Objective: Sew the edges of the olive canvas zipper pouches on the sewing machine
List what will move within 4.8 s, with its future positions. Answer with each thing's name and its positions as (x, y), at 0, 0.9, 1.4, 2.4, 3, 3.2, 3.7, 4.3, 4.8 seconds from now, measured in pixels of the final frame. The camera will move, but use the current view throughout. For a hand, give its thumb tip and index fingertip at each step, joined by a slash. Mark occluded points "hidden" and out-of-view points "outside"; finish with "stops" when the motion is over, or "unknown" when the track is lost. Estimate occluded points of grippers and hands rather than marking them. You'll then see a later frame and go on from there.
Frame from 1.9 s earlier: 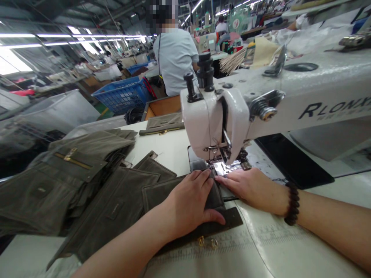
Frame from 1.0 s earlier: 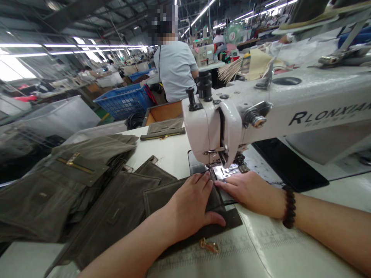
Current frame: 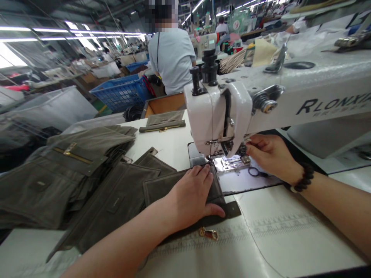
olive canvas zipper pouch: (183, 202) (183, 197) (183, 196) (179, 185) (181, 177) (180, 174) (180, 171) stops
left hand: (227, 216)/(212, 174) (207, 219)/(217, 198) (214, 211)/(220, 195) (211, 198)/(218, 185) (207, 185)/(214, 177) (206, 182)/(212, 176) (208, 177)/(213, 172) (202, 171)/(209, 167) (207, 181)/(212, 176)
right hand: (242, 145)/(253, 155) (233, 209)/(226, 198) (238, 200)/(226, 195) (230, 197)/(231, 201) (228, 181)/(223, 183) (228, 178)/(224, 181) (223, 176)/(225, 177) (227, 181)/(238, 184) (223, 175)/(220, 174)

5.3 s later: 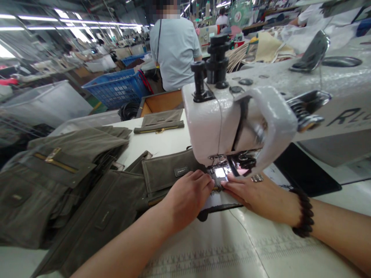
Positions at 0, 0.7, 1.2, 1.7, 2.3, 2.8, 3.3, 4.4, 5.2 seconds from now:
olive canvas zipper pouch: (179, 178) (178, 174) (178, 173) (178, 173) (179, 173) (177, 197) (172, 190) (153, 127) (153, 127)
olive canvas zipper pouch: (100, 219) (100, 219) (100, 219) (100, 219) (100, 219) (100, 219) (100, 219) (114, 215) outside
left hand: (210, 190)/(213, 186) (211, 183)/(213, 181) (211, 183)/(214, 181) (209, 184)/(213, 180) (209, 189)/(212, 184) (209, 228)/(211, 223) (193, 220)/(199, 216) (97, 198)/(94, 193) outside/(133, 260)
right hand: (231, 187)/(226, 191) (227, 181)/(221, 182) (226, 178)/(219, 178) unknown

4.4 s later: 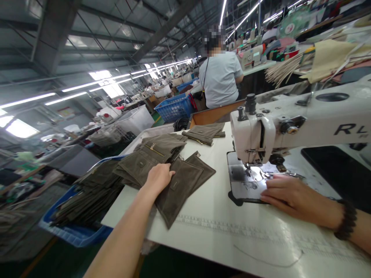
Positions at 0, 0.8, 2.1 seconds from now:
olive canvas zipper pouch: (176, 188) (195, 219) (222, 210)
left hand: (173, 171)/(170, 168) (193, 205)/(203, 188) (244, 182)/(240, 184)
right hand: (263, 196)/(270, 204) (259, 205)/(250, 198) (265, 210)/(255, 208)

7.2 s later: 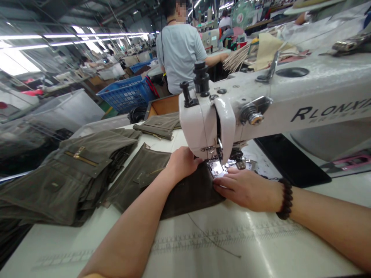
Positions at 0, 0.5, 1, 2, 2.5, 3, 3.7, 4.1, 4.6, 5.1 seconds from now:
olive canvas zipper pouch: (187, 188) (191, 188) (190, 189) (188, 187) (186, 182) (184, 177) (179, 176) stops
right hand: (223, 191)/(217, 191) (227, 196)/(222, 197) (228, 199)/(223, 199) (227, 200)/(220, 198) (226, 193)/(217, 191) (222, 188)/(214, 185) (220, 189)/(214, 184) (230, 189)/(221, 184) (225, 173)/(230, 172) (227, 200)/(224, 196)

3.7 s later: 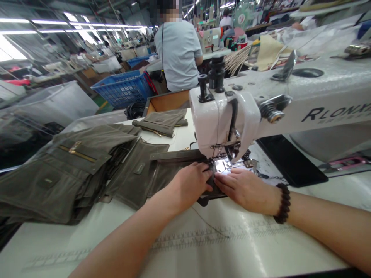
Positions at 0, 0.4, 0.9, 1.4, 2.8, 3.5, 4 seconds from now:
olive canvas zipper pouch: (181, 173) (181, 172) (181, 172) (181, 172) (179, 155) stops
left hand: (212, 187)/(210, 177) (212, 188)/(210, 178) (214, 198)/(215, 188) (216, 194)/(215, 190) (208, 168)/(213, 166) (208, 164)/(210, 165) (209, 169)/(210, 167)
right hand: (223, 187)/(216, 182) (232, 187)/(224, 182) (227, 171)/(232, 170) (231, 198)/(227, 194) (223, 192)/(217, 177) stops

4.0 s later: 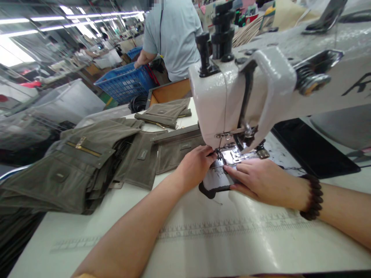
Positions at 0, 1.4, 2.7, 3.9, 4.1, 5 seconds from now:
olive canvas zipper pouch: (183, 148) (223, 215) (223, 223) (218, 216) (217, 215) (209, 191)
left hand: (215, 160)/(216, 159) (183, 245)/(187, 214) outside/(250, 255) (192, 197)/(183, 174) (198, 198)/(182, 169) (194, 178)/(181, 152)
right hand: (231, 185)/(225, 169) (246, 208)/(234, 193) outside outside outside/(262, 277) (257, 244)/(254, 248)

